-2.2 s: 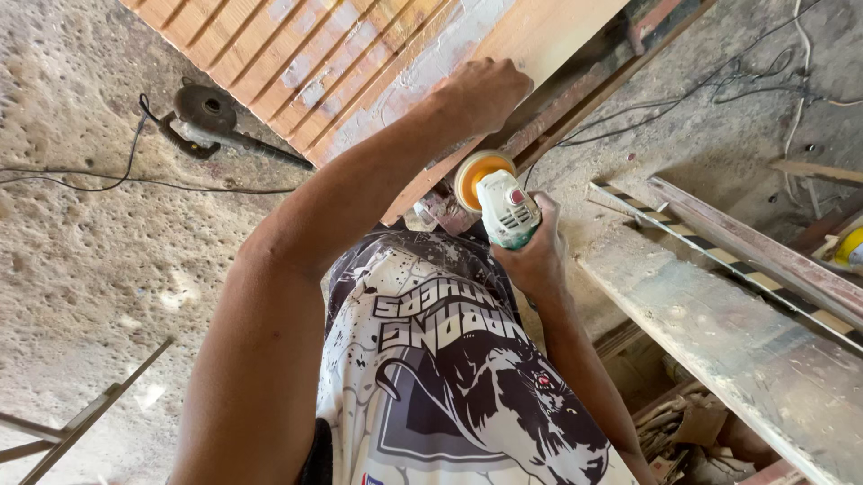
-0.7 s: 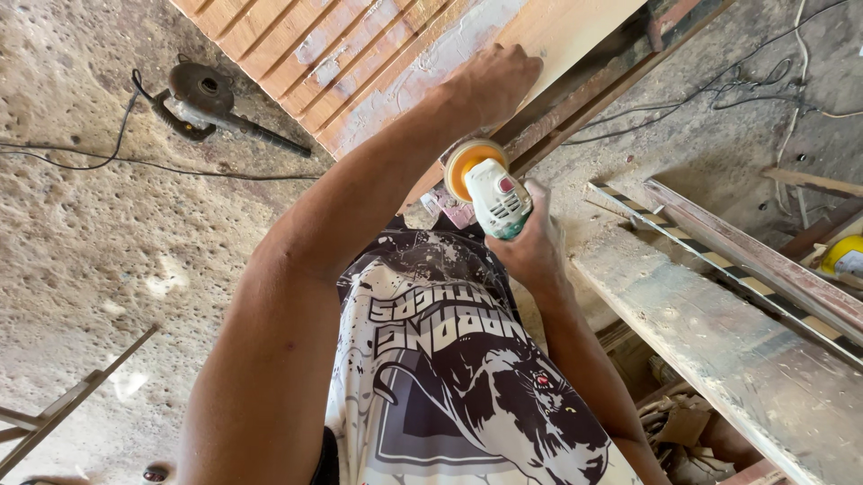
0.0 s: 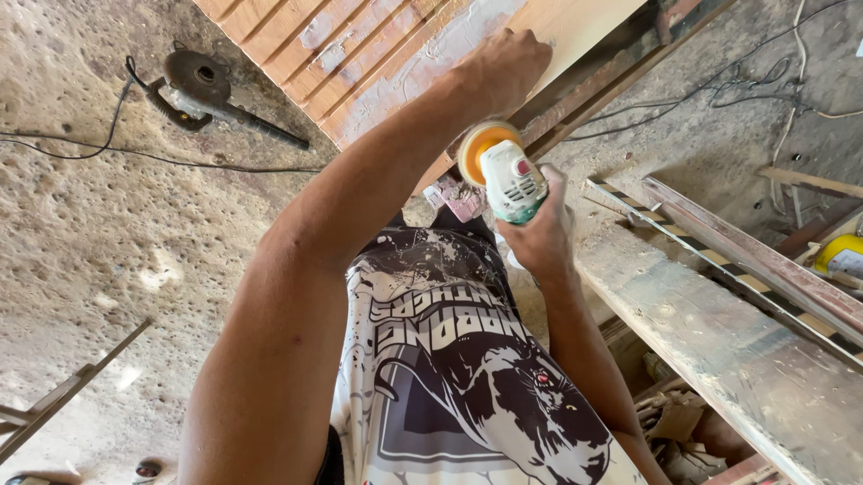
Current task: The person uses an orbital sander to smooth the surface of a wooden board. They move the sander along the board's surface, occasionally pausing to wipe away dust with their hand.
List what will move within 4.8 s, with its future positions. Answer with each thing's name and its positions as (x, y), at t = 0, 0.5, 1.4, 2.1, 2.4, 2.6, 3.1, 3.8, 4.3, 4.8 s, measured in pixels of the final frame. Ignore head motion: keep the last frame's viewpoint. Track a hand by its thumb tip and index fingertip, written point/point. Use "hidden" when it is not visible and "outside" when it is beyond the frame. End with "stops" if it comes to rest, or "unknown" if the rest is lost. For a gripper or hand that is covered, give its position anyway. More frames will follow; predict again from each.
green and white sander with orange disc: (510, 183) (520, 182) (515, 182) (500, 195) (508, 191) (508, 190) (513, 186) (544, 198) (529, 184) (519, 185)
small thin wooden strip: hidden (467, 134) (465, 132) (466, 134) (467, 134) (468, 133) (468, 135) (483, 127) (468, 132) (472, 135)
left hand: (524, 75)/(526, 67) (523, 73)/(528, 67) (520, 74)/(524, 68) (526, 74)/(526, 69) (528, 72)/(532, 61) (523, 73)/(526, 67) (525, 74)/(525, 70) (505, 72)/(524, 54) (434, 178)/(424, 157) (443, 174)/(437, 163)
right hand: (503, 212)/(541, 166) (508, 210)/(545, 167) (506, 215)/(545, 167) (499, 224)/(531, 175) (502, 217)/(538, 171) (504, 217)/(537, 171) (508, 212)/(540, 167) (527, 231)/(573, 185) (514, 217)/(562, 164) (505, 216)/(548, 164)

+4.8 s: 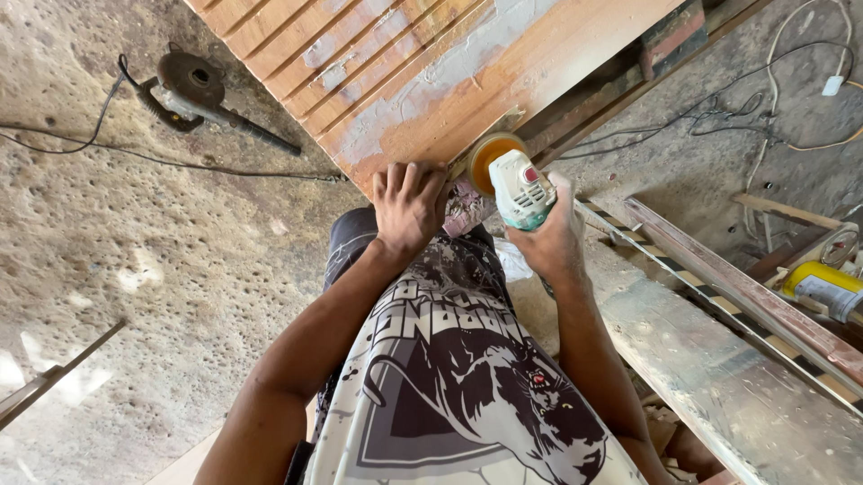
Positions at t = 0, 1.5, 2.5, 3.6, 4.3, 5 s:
green and white sander with orange disc: (522, 193) (546, 174) (544, 174) (538, 170) (555, 161) (586, 175)
right hand: (507, 222)/(550, 174) (524, 202)/(573, 155) (523, 201)/(567, 158) (519, 199)/(565, 151) (529, 191)/(580, 146) (556, 200)/(614, 161)

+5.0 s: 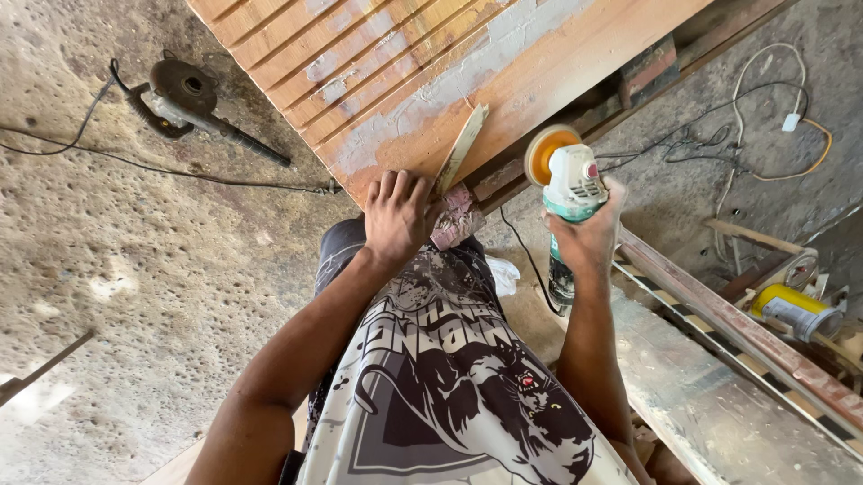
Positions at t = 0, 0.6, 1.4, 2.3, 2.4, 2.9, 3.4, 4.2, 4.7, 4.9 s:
green and white sander with orange disc: (572, 190) (577, 213) (552, 197) (520, 191) (524, 188) (527, 187) (535, 182) (522, 189) (523, 185) (532, 181)
small thin wooden strip: (460, 150) (454, 151) (465, 142) (455, 169) (456, 171) (459, 166) stops
left hand: (445, 205)/(428, 185) (452, 139)/(459, 118) (425, 163)/(421, 146) (441, 181)/(435, 174) stops
right hand: (543, 213)/(598, 177) (550, 235)/(602, 206) (525, 222)/(576, 186) (503, 222)/(546, 170) (506, 218)/(551, 172) (510, 216)/(552, 170) (514, 214)/(558, 169) (508, 220)/(551, 171) (507, 219)/(552, 170) (512, 213)/(557, 172)

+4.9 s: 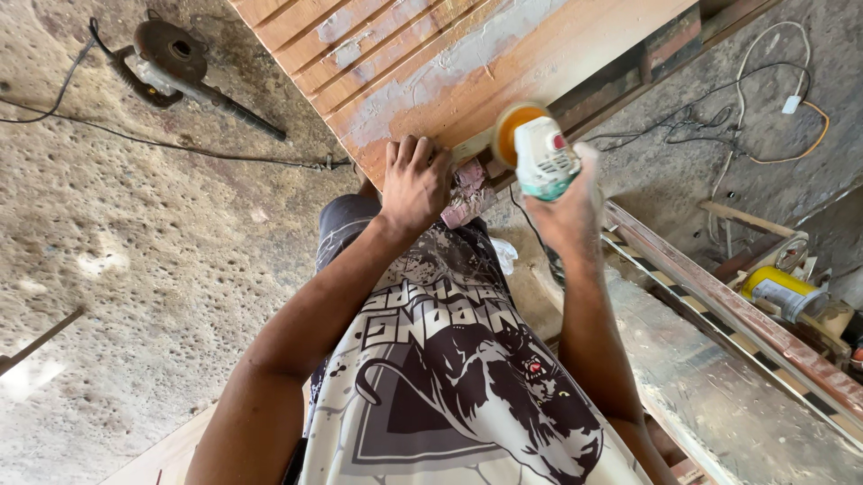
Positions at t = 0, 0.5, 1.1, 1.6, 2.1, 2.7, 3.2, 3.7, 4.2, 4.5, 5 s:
green and white sander with orange disc: (546, 162) (553, 163) (562, 166) (566, 167) (553, 160) (556, 157) (535, 161) (532, 169) (593, 160) (609, 207) (601, 228)
small thin wooden strip: (473, 145) (475, 144) (482, 145) (481, 146) (478, 147) (478, 146) (469, 152) (467, 155) (485, 142) (498, 132) (430, 87)
left hand: (449, 165)/(446, 158) (448, 164)/(442, 159) (451, 165)/(443, 163) (447, 166)/(444, 160) (450, 166)/(445, 162) (448, 166)/(445, 163) (449, 165)/(443, 164) (447, 167)/(444, 165) (451, 168)/(443, 164) (484, 180)/(479, 135) (416, 85)/(419, 80)
right hand: (524, 196)/(572, 153) (531, 197)/(581, 152) (536, 195)/(589, 153) (539, 191)/(591, 150) (529, 192)/(578, 148) (533, 190)/(582, 144) (519, 198)/(565, 144) (515, 203)/(559, 152) (563, 181)/(623, 144) (615, 192)/(629, 180) (608, 217)/(611, 206)

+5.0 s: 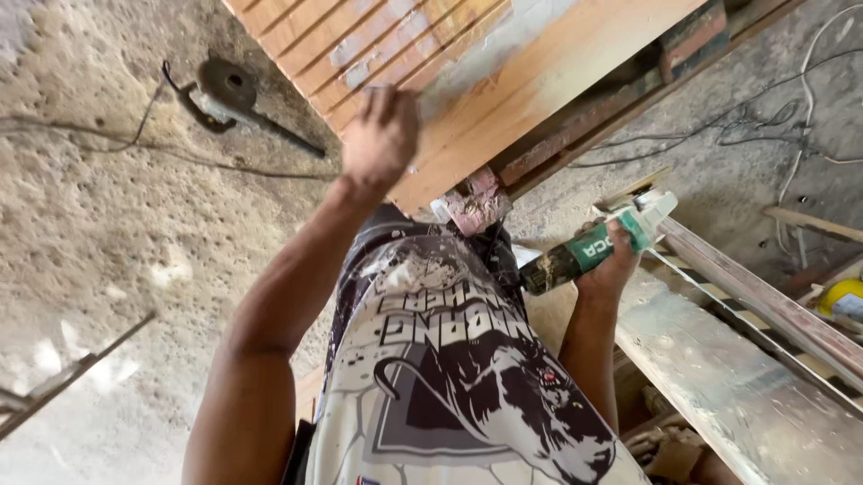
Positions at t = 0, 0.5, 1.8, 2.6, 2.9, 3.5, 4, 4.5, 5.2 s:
green and white sander with orange disc: (607, 238) (599, 227) (582, 233) (603, 233) (613, 245) (616, 235) (601, 202) (554, 193) (536, 194)
small thin wooden strip: (421, 105) (406, 85) (447, 69) (488, 43) (491, 57) (511, 78) (466, 148) (476, 160) (469, 165)
left hand: (407, 104)/(411, 100) (375, 106)/(376, 96) (434, 80)/(443, 50) (456, 62)/(469, 28) (470, 57)/(469, 32) (520, 69)/(482, 87) (446, 168)/(429, 138) (440, 187)/(442, 163) (446, 178)/(441, 184)
right hand: (613, 227)/(619, 216) (598, 217)/(609, 204) (582, 222)/(606, 203) (598, 222)/(621, 201) (607, 225)/(638, 200) (613, 220)/(633, 202) (570, 222)/(632, 184) (529, 218)/(581, 175) (517, 222)/(566, 180)

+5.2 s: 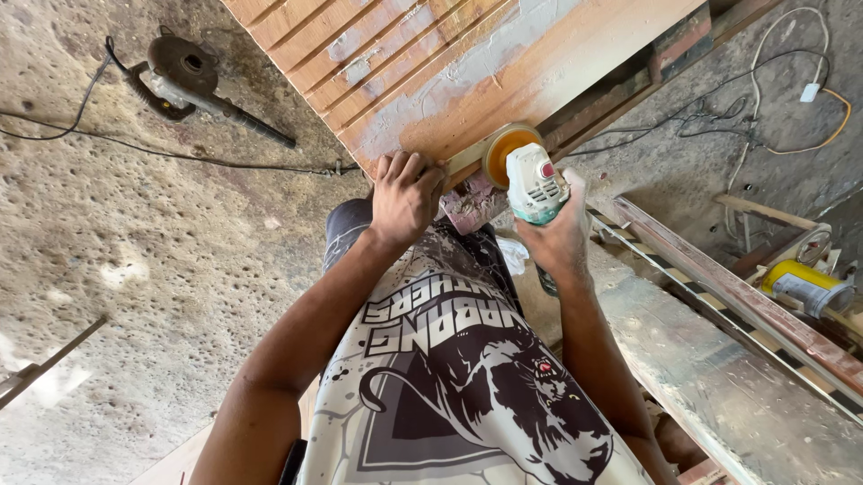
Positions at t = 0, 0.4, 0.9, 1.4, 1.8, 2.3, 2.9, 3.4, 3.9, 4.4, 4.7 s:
green and white sander with orange disc: (535, 187) (534, 190) (537, 188) (539, 185) (538, 189) (536, 187) (541, 184) (539, 179) (539, 180) (530, 180) (552, 174)
right hand: (515, 215)/(566, 173) (516, 216)/(561, 173) (517, 217)/(565, 172) (520, 214)/(566, 169) (516, 218)/(565, 172) (516, 213)/(560, 171) (520, 210)/(566, 169) (519, 206)/(563, 163) (518, 208)/(565, 165) (514, 209)/(560, 164) (528, 203)/(579, 160)

